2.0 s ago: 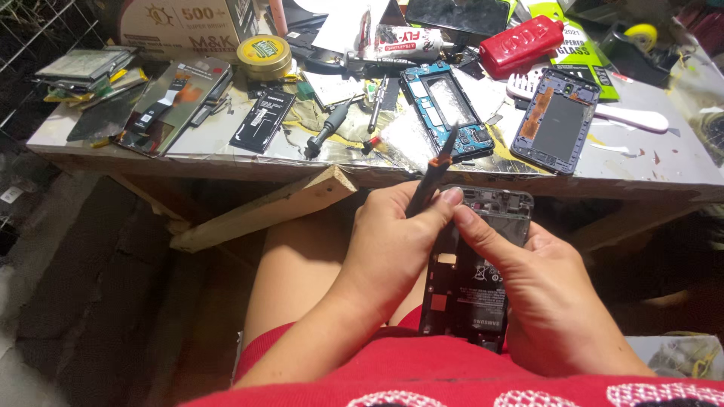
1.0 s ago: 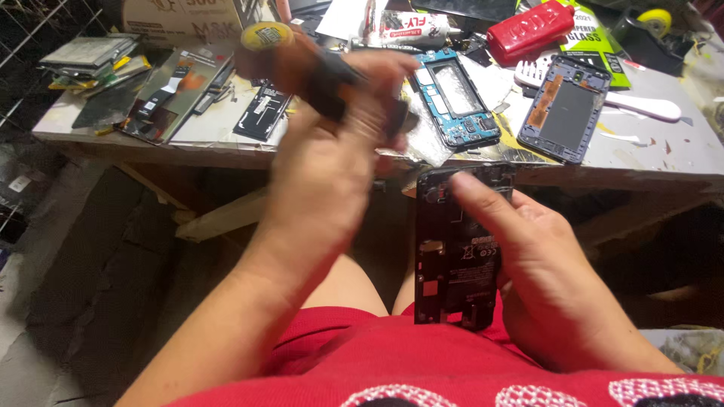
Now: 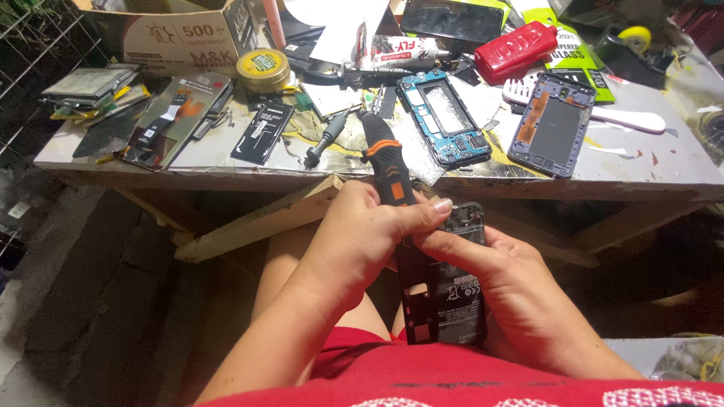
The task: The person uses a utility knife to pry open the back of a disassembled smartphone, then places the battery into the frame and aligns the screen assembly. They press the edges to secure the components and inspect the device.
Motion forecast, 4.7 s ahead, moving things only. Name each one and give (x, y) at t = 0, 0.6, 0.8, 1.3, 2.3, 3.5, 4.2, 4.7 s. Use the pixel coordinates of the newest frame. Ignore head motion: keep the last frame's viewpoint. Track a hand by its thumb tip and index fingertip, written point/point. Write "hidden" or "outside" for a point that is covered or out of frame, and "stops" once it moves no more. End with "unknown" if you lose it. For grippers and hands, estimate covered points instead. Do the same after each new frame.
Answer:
black and orange pry knife: (391, 179) (355, 121) (345, 87) (361, 104) (374, 113) (382, 142) (404, 143) hidden
black opened smartphone chassis: (443, 277) (462, 220) (470, 184) (508, 165) (467, 190) (451, 181) (444, 182) (442, 166)
black Samsung battery with white markings: (458, 292) (474, 207) (479, 176) (520, 161) (449, 148) (442, 168) (441, 166) hidden
left hand: (440, 204)/(437, 220) (363, 78)/(395, 111) (367, 78)/(389, 83) (396, 100)/(398, 100) (411, 117)/(410, 128) (412, 148)/(391, 152) (426, 151)/(408, 135) (432, 142)/(426, 125)
right hand: (433, 236)/(422, 238) (464, 141)/(445, 164) (459, 113)/(446, 136) (489, 101)/(483, 131) (419, 155)/(448, 126) (415, 217)/(439, 123) (419, 212)/(436, 126) (425, 204)/(434, 130)

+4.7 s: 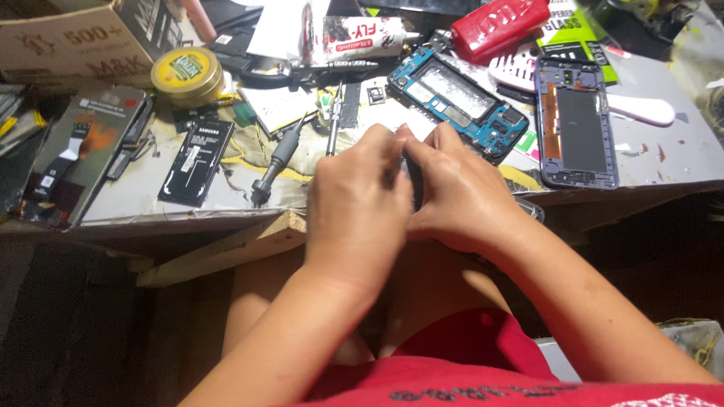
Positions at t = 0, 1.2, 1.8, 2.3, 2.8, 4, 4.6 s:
black and orange pry knife: hidden (348, 101) (344, 154) (347, 187) (483, 314) (335, 210) (332, 227)
black opened smartphone chassis: (416, 181) (457, 206) (447, 268) (448, 270) (473, 332) (441, 288) (433, 298)
black Samsung battery with white markings: hidden hidden (465, 242) (460, 253) hidden (458, 274) (452, 291)
left hand: (399, 166)/(389, 146) (395, 137)/(377, 151) (415, 155)/(405, 167) (429, 188)/(366, 152) (483, 259)/(472, 230) (418, 213)/(405, 215) (406, 225)/(397, 231)
right hand: (401, 229)/(404, 137) (399, 193)/(404, 156) (467, 157)/(424, 161) (482, 160)/(436, 162) (490, 144)/(477, 166) (476, 179)/(450, 186) (461, 192)/(433, 208)

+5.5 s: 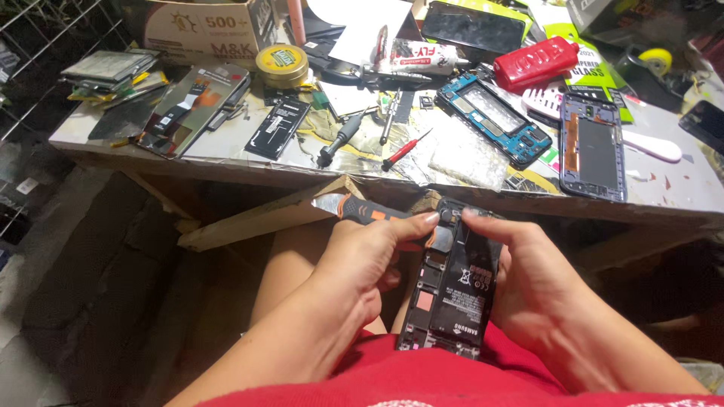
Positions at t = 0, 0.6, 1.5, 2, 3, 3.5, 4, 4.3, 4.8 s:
black and orange pry knife: (378, 215) (376, 219) (321, 240) (305, 255) (496, 197) (554, 203) (528, 179) (536, 184) (552, 155)
black opened smartphone chassis: (452, 283) (440, 272) (427, 274) (410, 275) (528, 326) (523, 356) (520, 317) (520, 321) (510, 313)
black Samsung battery with white markings: (467, 283) (453, 272) (440, 281) (425, 285) (550, 336) (538, 360) (537, 330) (535, 331) (527, 326)
left hand: (430, 220)/(424, 226) (425, 222)/(405, 229) (383, 236)/(376, 238) (347, 257)/(340, 265) (545, 254)/(511, 217) (562, 259)/(558, 225) (582, 234)/(558, 177) (567, 225)/(580, 153) (564, 208)/(563, 159)
right hand: (468, 216)/(445, 225) (449, 197)/(429, 221) (464, 211)/(409, 223) (404, 243)/(394, 242) (581, 228)/(541, 232) (562, 223)/(515, 235) (567, 221)/(525, 233) (564, 222)/(522, 232) (558, 215)/(509, 233)

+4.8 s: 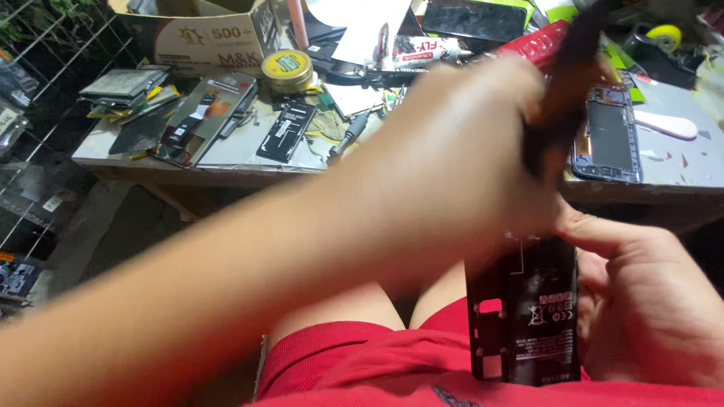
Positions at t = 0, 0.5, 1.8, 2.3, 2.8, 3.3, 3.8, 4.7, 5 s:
black and orange pry knife: (554, 130) (571, 122) (587, 228) (544, 222) (512, 169) (543, 198) (534, 186) (500, 137) (491, 152)
black opened smartphone chassis: (523, 296) (534, 278) (528, 324) (515, 310) (520, 298) (521, 321) (519, 308) (518, 307) (512, 308)
black Samsung battery with white markings: (541, 308) (550, 290) (531, 335) (532, 318) (533, 311) (530, 332) (536, 321) (538, 322) (530, 317)
left hand: (570, 183)/(567, 134) (577, 191)/(561, 125) (564, 232)/(577, 184) (562, 243)/(562, 199) (541, 220)/(532, 155) (560, 236)/(594, 209) (547, 221)/(544, 176) (541, 187)/(515, 191) (529, 188)/(522, 195)
right hand: (567, 194)/(517, 216) (553, 185)/(492, 217) (516, 259)/(512, 227) (514, 269)/(502, 240) (500, 274)/(497, 255) (513, 285)/(510, 256) (506, 277)/(501, 257) (485, 277)/(498, 259) (550, 230)/(490, 256)

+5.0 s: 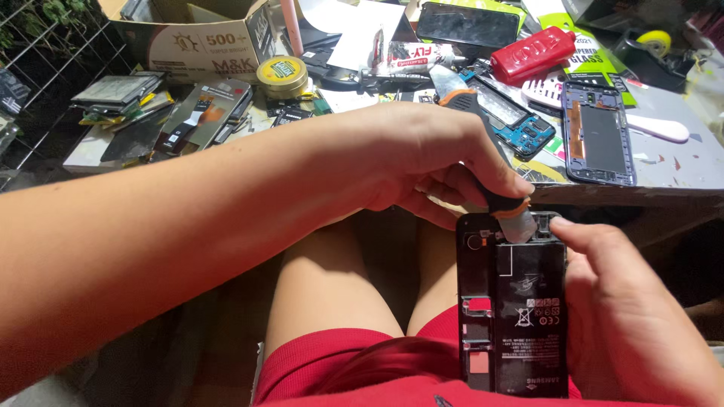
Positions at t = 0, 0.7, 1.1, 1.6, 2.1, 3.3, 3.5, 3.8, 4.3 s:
black and orange pry knife: (486, 153) (499, 141) (444, 186) (487, 171) (490, 133) (400, 222) (399, 239) (400, 248) (403, 261)
black opened smartphone chassis: (512, 308) (516, 302) (533, 278) (535, 248) (528, 246) (489, 279) (487, 286) (489, 291) (495, 303)
black Samsung battery with white markings: (531, 317) (534, 311) (550, 288) (550, 239) (545, 234) (504, 288) (504, 297) (505, 303) (513, 314)
left hand: (524, 187)/(517, 194) (534, 175)/(518, 176) (500, 201)/(488, 185) (528, 172)/(509, 169) (531, 135)/(516, 141) (435, 180)/(442, 236) (433, 190)/(444, 244) (431, 201)/(445, 257) (436, 212)/(450, 265)
right hand: (548, 229)/(489, 256) (543, 239)/(488, 269) (564, 229)/(525, 242) (565, 179)/(527, 186) (555, 139)/(489, 189) (550, 205)/(477, 211) (549, 213)/(486, 221) (547, 221)/(485, 227) (549, 230)/(491, 238)

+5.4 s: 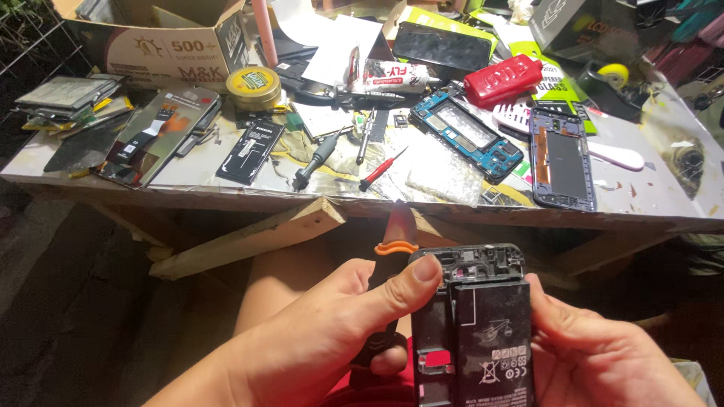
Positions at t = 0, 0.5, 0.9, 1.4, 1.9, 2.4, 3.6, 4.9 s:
black and orange pry knife: (388, 296) (388, 300) (386, 303) (391, 310) (400, 304) (399, 310) (477, 237) (507, 331)
black opened smartphone chassis: (472, 345) (472, 347) (470, 350) (476, 354) (483, 350) (489, 355) (461, 331) (511, 359)
black Samsung battery with white markings: (493, 360) (494, 359) (492, 362) (501, 363) (509, 358) (517, 365) (481, 319) hidden
left hand: (432, 263)/(429, 316) (434, 273)/(431, 331) (432, 276)/(433, 330) (437, 285)/(436, 336) (450, 276)/(463, 335) (442, 286)/(434, 355) (483, 296)/(466, 250) (501, 363)/(517, 306)
right hand: (530, 280)/(468, 281) (535, 287)/(470, 284) (536, 296)/(475, 290) (537, 300)/(475, 298) (549, 299)/(487, 285) (558, 311)/(495, 305) (504, 249)/(458, 259) (521, 231)/(511, 257)

